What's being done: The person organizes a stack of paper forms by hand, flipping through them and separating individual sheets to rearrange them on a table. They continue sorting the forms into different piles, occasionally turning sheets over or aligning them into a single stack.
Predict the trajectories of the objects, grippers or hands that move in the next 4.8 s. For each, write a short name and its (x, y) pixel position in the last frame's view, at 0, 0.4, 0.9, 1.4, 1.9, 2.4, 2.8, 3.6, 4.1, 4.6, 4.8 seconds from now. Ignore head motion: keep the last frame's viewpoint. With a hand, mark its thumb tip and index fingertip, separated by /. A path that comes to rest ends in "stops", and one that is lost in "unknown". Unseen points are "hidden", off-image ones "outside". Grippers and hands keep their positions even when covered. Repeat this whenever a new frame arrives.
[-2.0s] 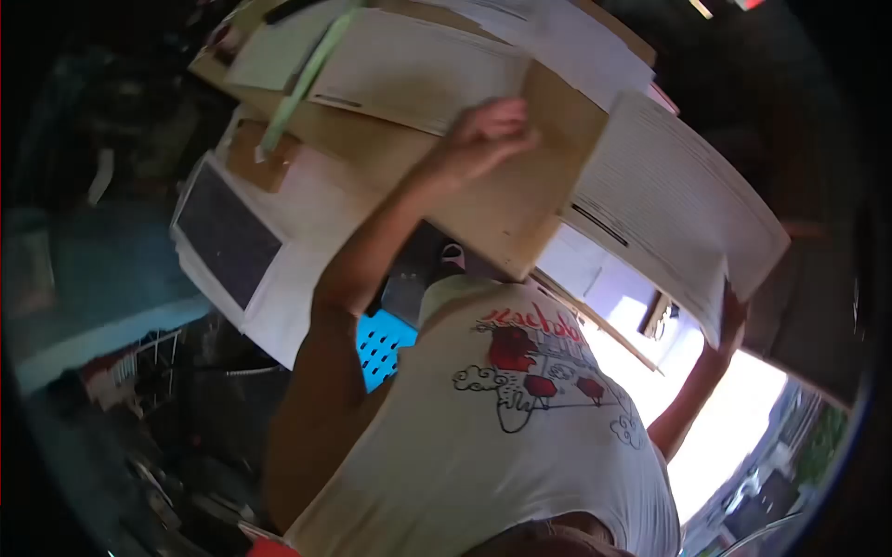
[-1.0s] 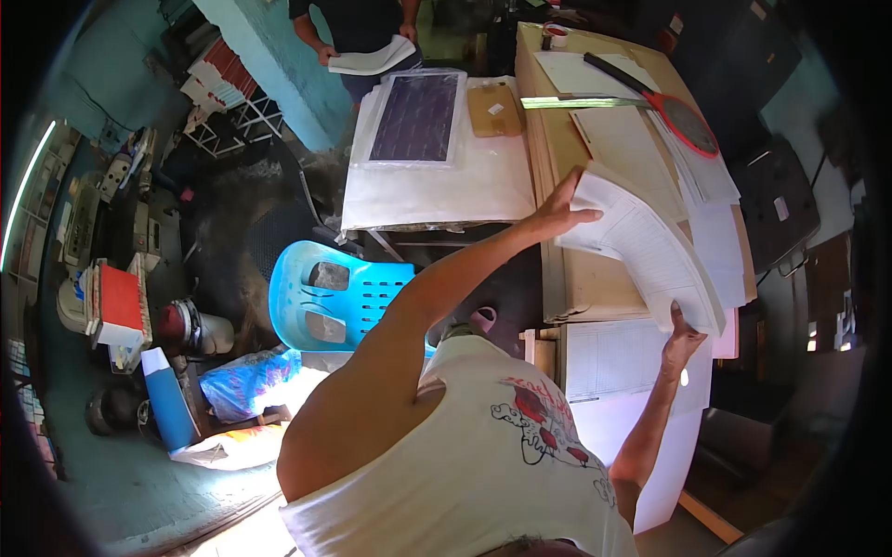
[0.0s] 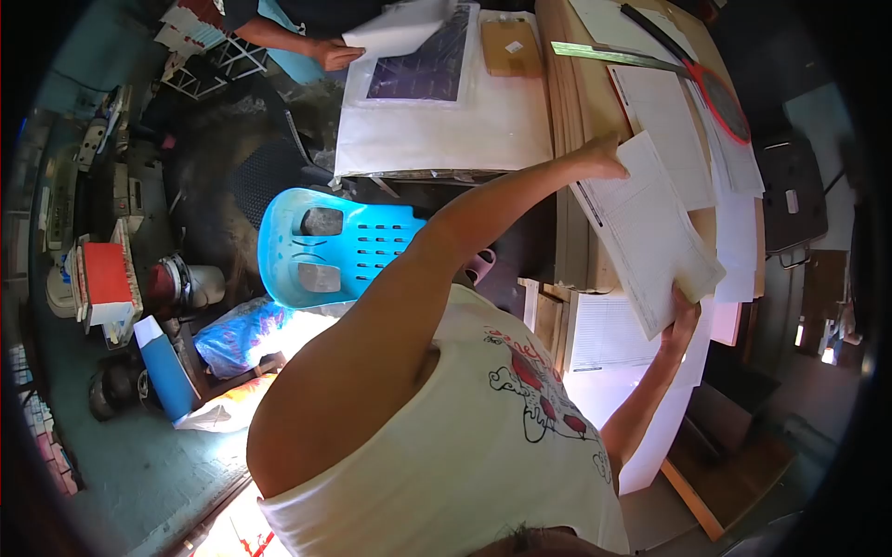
stack of printed paper forms: (647, 231) (642, 230) (645, 230) (642, 234) (641, 229) (641, 228) (640, 229) (642, 231) (646, 234) (662, 233) (687, 250)
stack of printed paper forms: (399, 28) (399, 28) (399, 28) (399, 28) (399, 28) (399, 28) (399, 28) (399, 28) (475, 124) (484, 127) (488, 126)
left hand: (626, 179)/(618, 151) (619, 178)/(605, 145) (531, 143)/(528, 108) (474, 151)/(464, 131) (452, 151)/(439, 130) (424, 158)/(407, 144) (442, 111)/(444, 90) (416, 136)/(378, 136) (429, 129)/(406, 133) (430, 123)/(423, 128) (431, 125)/(425, 123)
right hand: (680, 285)/(683, 272) (682, 289)/(680, 271) (677, 288)/(678, 275) (673, 293)/(678, 284) (674, 290)/(677, 281) (675, 291)/(678, 282) (673, 291)/(678, 284) (672, 290)/(683, 282) (671, 293)/(679, 290) (691, 295)/(706, 284) (707, 318)/(725, 309)

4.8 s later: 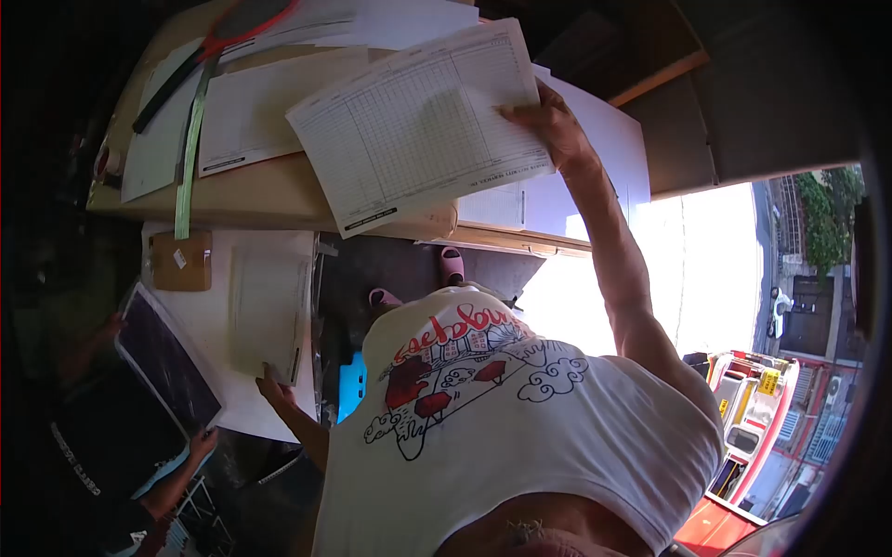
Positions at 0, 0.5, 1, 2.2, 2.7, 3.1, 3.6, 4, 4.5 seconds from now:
stack of printed paper forms: (421, 125) (604, 68) (524, 67) (499, 87) (502, 80) stops
stack of printed paper forms: (265, 309) (254, 319) (299, 376) (332, 400) (420, 330) (672, 222) (651, 140) (631, 131) (680, 109)
left hand: (265, 362)/(262, 363) (253, 372)/(241, 376) (325, 428)/(313, 441) (396, 461)/(378, 469) (506, 479)/(453, 488) (577, 214)/(569, 199) (590, 134)/(583, 125) (566, 120)/(558, 113) (606, 115)/(600, 114)
right hand: (509, 117)/(499, 79) (659, 96)/(657, 93) (567, 76)/(561, 72) (539, 90)/(561, 88) (625, 190)/(569, 204) (646, 213)/(633, 204) (631, 151)/(634, 147) (621, 140)/(625, 143) (663, 144)/(668, 136)

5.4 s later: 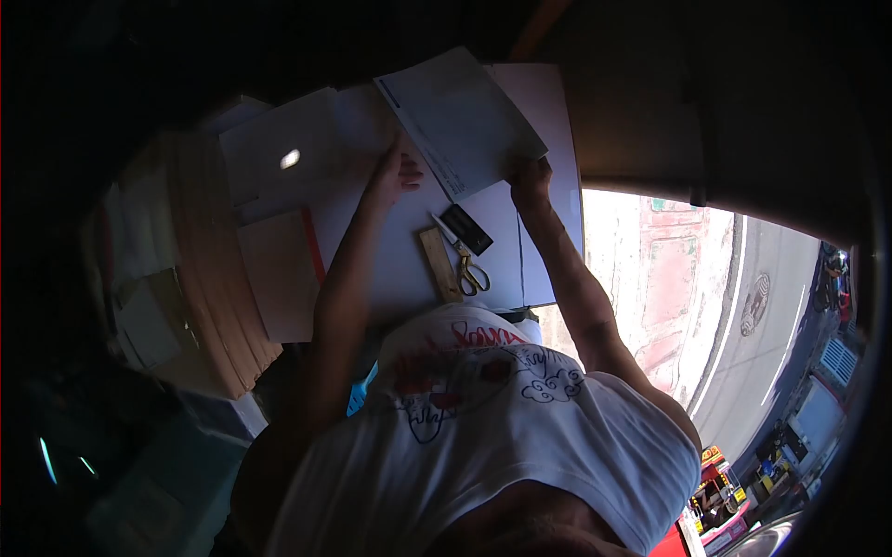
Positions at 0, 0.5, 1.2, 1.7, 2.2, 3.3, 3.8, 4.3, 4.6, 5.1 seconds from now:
stack of printed paper forms: (461, 121) (472, 121) (470, 125) (495, 86) (494, 98) (454, 130) (467, 132) (470, 134) stops
left hand: (402, 132)/(407, 156) (445, 144)/(431, 130) (456, 113)/(447, 109) (429, 103)/(432, 96) (453, 90)/(449, 78) (407, 136)/(409, 135) (436, 116)/(424, 91) (454, 123)/(443, 90) (410, 125)/(405, 113) (437, 126)/(416, 113)
right hand: (528, 138)/(523, 136) (503, 143)/(507, 132) (479, 111)/(503, 93) (545, 113)/(551, 93) (540, 106)/(555, 85) (536, 160)/(533, 137) (511, 131)/(507, 102) (491, 128)/(495, 93) (524, 139)/(538, 123) (500, 139)/(532, 119)

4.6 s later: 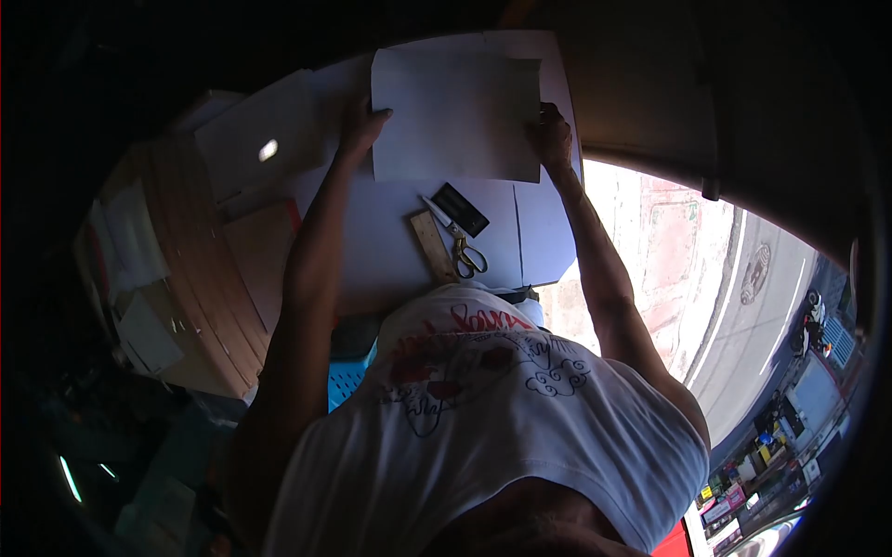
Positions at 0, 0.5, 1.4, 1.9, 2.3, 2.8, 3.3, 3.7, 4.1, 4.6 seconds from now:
stack of printed paper forms: (456, 117) (459, 118) (445, 104) (445, 54) (442, 101) (417, 96) (423, 107) stops
left hand: (395, 105)/(388, 91) (424, 105)/(400, 92) (362, 111)/(354, 96) (359, 61)/(347, 55) (357, 153)/(375, 132) (499, 103)/(473, 96) (498, 122)/(475, 106) (473, 162)/(484, 129) (475, 147)/(477, 135) (415, 118)/(406, 123)
right hand: (520, 115)/(535, 98) (494, 116)/(529, 94) (542, 111)/(541, 93) (551, 79)/(560, 57) (531, 145)/(527, 128) (502, 126)/(504, 113) (504, 132)/(507, 119) (532, 121)/(508, 125) (525, 121)/(510, 116) (508, 120)/(508, 111)

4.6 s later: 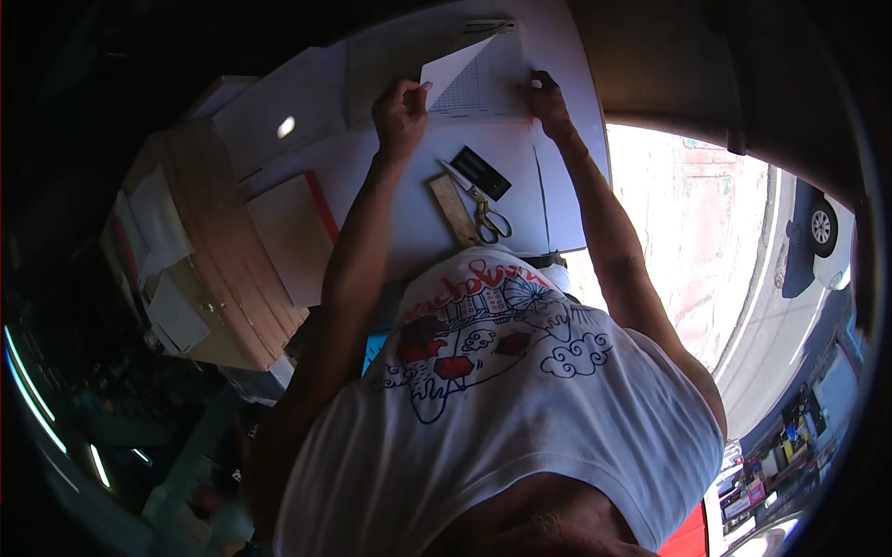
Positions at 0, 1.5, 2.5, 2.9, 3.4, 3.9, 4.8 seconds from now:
stack of printed paper forms: (438, 75) (466, 83) (475, 79) (486, 81) (461, 92) (463, 90) (447, 73)
left hand: (424, 86)/(416, 91) (473, 161)/(467, 135) (438, 134)/(434, 138) (400, 109)/(448, 104) (421, 133)/(420, 109) (379, 85)/(385, 82) (371, 95)/(371, 80)
right hand: (523, 83)/(523, 74) (535, 124)/(538, 118) (547, 118)/(547, 114) (533, 134)/(546, 114) (533, 126)/(559, 77) (527, 68)/(536, 58) (547, 76)/(550, 48)

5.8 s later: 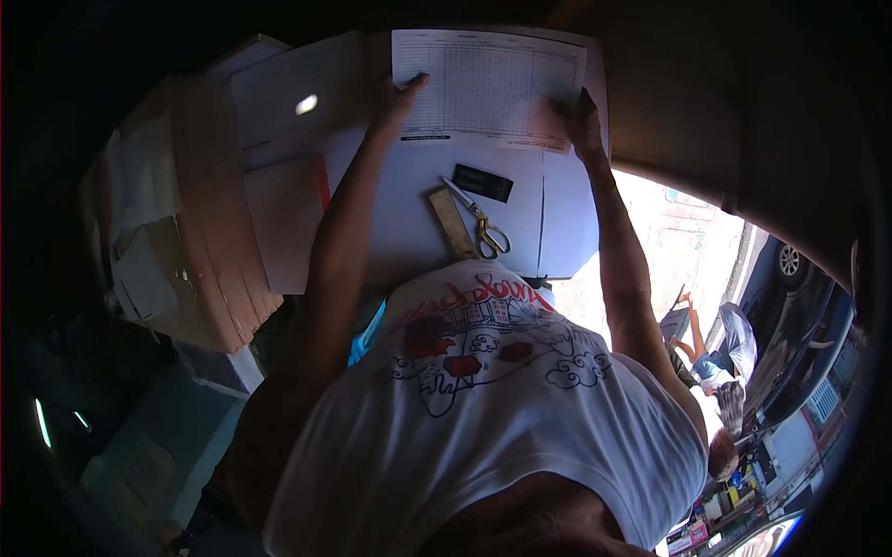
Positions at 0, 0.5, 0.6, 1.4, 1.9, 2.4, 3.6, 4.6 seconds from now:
stack of printed paper forms: (486, 89) (446, 86) (445, 85) (443, 80) (458, 78) (455, 80) (438, 82) (456, 95)
left hand: (427, 82)/(412, 76) (493, 105)/(477, 93) (509, 92)/(490, 90) (470, 69)/(471, 74) (445, 67)/(445, 67) (430, 73)/(435, 69) (496, 73)/(489, 72) (428, 73)/(431, 71)
right hand: (551, 104)/(559, 88) (501, 85)/(511, 75) (510, 80)/(508, 66) (511, 87)/(499, 74) (560, 84)/(526, 75) (555, 88)/(529, 82) (513, 81)/(487, 71) (571, 95)/(530, 88)

